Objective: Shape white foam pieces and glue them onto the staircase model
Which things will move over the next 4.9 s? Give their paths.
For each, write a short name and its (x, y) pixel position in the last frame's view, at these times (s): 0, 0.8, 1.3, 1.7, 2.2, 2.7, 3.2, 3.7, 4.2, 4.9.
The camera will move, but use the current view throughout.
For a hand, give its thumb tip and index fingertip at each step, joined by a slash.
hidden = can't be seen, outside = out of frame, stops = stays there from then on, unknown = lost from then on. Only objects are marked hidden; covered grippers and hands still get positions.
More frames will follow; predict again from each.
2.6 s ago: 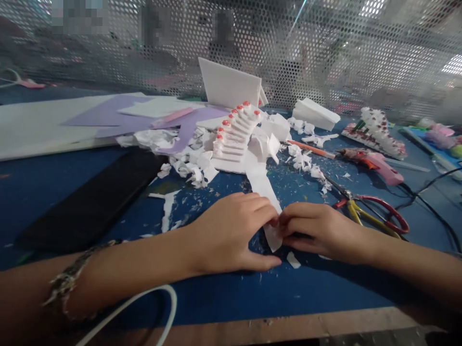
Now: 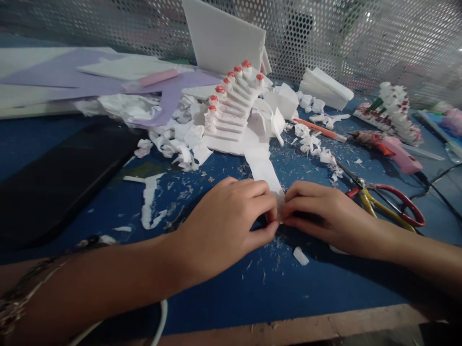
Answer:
white foam strip: (265, 175) (268, 181) (265, 174) (270, 177) (272, 175) (260, 188) (251, 184) (251, 189) (258, 183) (259, 206)
left hand: (274, 221)/(270, 225) (275, 237)/(269, 234) (281, 218)/(270, 222) (286, 212)/(275, 217) (285, 209)/(278, 215) (267, 172)/(264, 180) (255, 173)/(254, 187) (255, 184)/(256, 185) (251, 172)/(251, 168) (249, 171)/(244, 175)
right hand: (289, 221)/(284, 224) (290, 218)/(285, 222) (290, 219)/(287, 221) (294, 217)/(288, 210) (292, 209)/(290, 207) (274, 178)/(263, 175) (260, 177)/(257, 175) (261, 175)/(266, 175) (260, 171)/(262, 168) (251, 175)/(257, 174)

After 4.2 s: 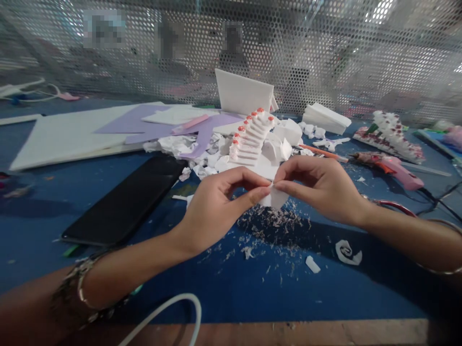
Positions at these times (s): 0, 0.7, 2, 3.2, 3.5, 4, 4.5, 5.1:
white foam strip: (275, 198) (277, 213) (277, 209) (278, 206) (280, 205) (280, 201) (278, 202) (279, 206)
left hand: (269, 190)/(269, 187) (269, 189)/(266, 192) (270, 191)/(272, 190) (272, 198)/(276, 193) (274, 198)/(276, 193) (270, 193)/(271, 182) (270, 192)/(272, 176) (271, 197)/(279, 188)
right hand: (276, 189)/(277, 187) (272, 191)/(276, 191) (281, 194)/(267, 193) (277, 196)/(280, 195) (277, 192)/(283, 193) (277, 189)/(279, 190) (276, 189)/(277, 189) (277, 196)/(281, 195)

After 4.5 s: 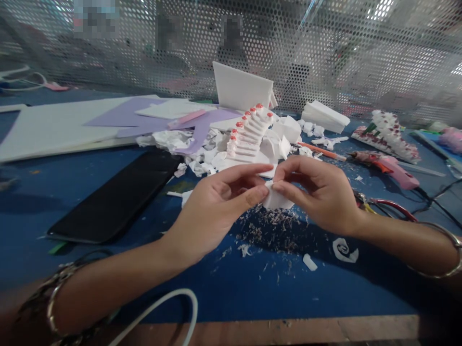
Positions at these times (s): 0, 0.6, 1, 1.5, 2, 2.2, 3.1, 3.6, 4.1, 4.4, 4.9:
white foam strip: (276, 199) (277, 204) (279, 209) (270, 197) (270, 200) (271, 199) (269, 196) (285, 203) (277, 202) (279, 206) (287, 218)
left hand: (268, 190)/(271, 173) (269, 194)/(277, 185) (274, 199)/(278, 194) (268, 189)/(271, 189) (269, 188)/(272, 190) (269, 189)/(273, 190) (271, 201)/(274, 195) (266, 188)/(269, 169) (270, 190)/(270, 183) (268, 194)/(273, 193) (271, 191)/(272, 190)
right hand: (274, 186)/(275, 186) (275, 194)/(279, 192) (275, 195)/(283, 194) (284, 196)/(267, 190) (281, 196)/(268, 192) (285, 198)/(271, 191) (277, 191)/(283, 195) (281, 184)/(280, 185) (280, 193)/(280, 197) (278, 196)/(279, 197) (273, 202)/(275, 189)

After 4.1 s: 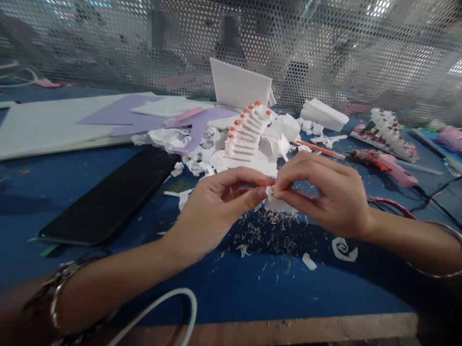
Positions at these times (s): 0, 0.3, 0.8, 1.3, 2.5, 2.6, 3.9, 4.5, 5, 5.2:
white foam strip: (276, 202) (278, 206) (286, 218) (271, 198) (278, 196) (280, 198) (276, 201) (272, 200) (273, 201) (267, 201)
left hand: (269, 189)/(269, 182) (267, 194)/(273, 192) (270, 191)/(271, 189) (268, 188)/(273, 187) (265, 190)/(272, 188) (266, 189)/(269, 184) (269, 191)/(271, 190) (271, 192)/(277, 195) (267, 195)/(274, 192) (273, 209)/(273, 205)
right hand: (279, 192)/(279, 197) (277, 196)/(278, 196) (273, 202)/(274, 189) (282, 197)/(271, 189) (279, 187)/(280, 186) (279, 186)/(278, 186) (277, 198)/(268, 183) (288, 198)/(278, 192) (276, 196)/(282, 195) (273, 202)/(281, 200)

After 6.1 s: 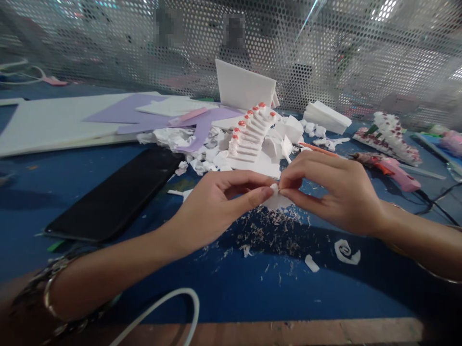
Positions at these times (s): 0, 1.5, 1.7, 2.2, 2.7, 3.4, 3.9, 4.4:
white foam strip: (276, 199) (278, 197) (280, 195) (279, 201) (286, 207) (282, 203) (272, 198) (275, 200)
left hand: (273, 192)/(279, 188) (274, 196)/(280, 189) (271, 190)/(282, 182) (273, 192)/(275, 189) (276, 196)/(279, 192) (272, 204)/(276, 196) (273, 187)/(269, 189) (275, 195)/(273, 196)
right hand: (287, 189)/(287, 193) (281, 194)/(285, 193) (285, 187)/(285, 188) (281, 196)/(283, 192) (280, 199)/(286, 190) (283, 201)/(288, 200) (286, 200)/(273, 198) (293, 207)/(281, 201)

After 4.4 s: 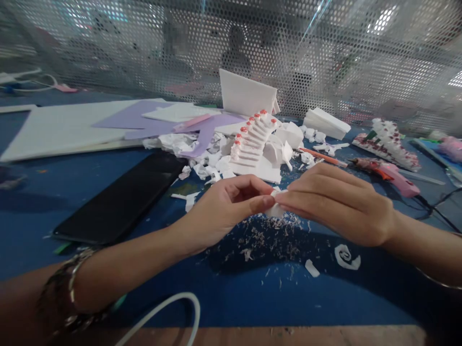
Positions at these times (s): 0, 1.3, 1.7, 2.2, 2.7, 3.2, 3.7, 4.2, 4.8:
left hand: (276, 199)/(274, 201) (274, 199)/(279, 195) (275, 200)/(280, 199) (276, 210)/(288, 207) (271, 199)/(273, 200) (275, 205)/(275, 206) (273, 206)/(280, 205) (271, 209)/(290, 201) (273, 203)/(275, 194)
right hand: (294, 211)/(281, 206) (285, 198)/(287, 198) (284, 204)/(288, 205) (284, 212)/(289, 209) (287, 214)/(277, 203) (293, 214)/(284, 207) (285, 206)/(288, 207) (286, 205)/(291, 206) (285, 210)/(289, 208)

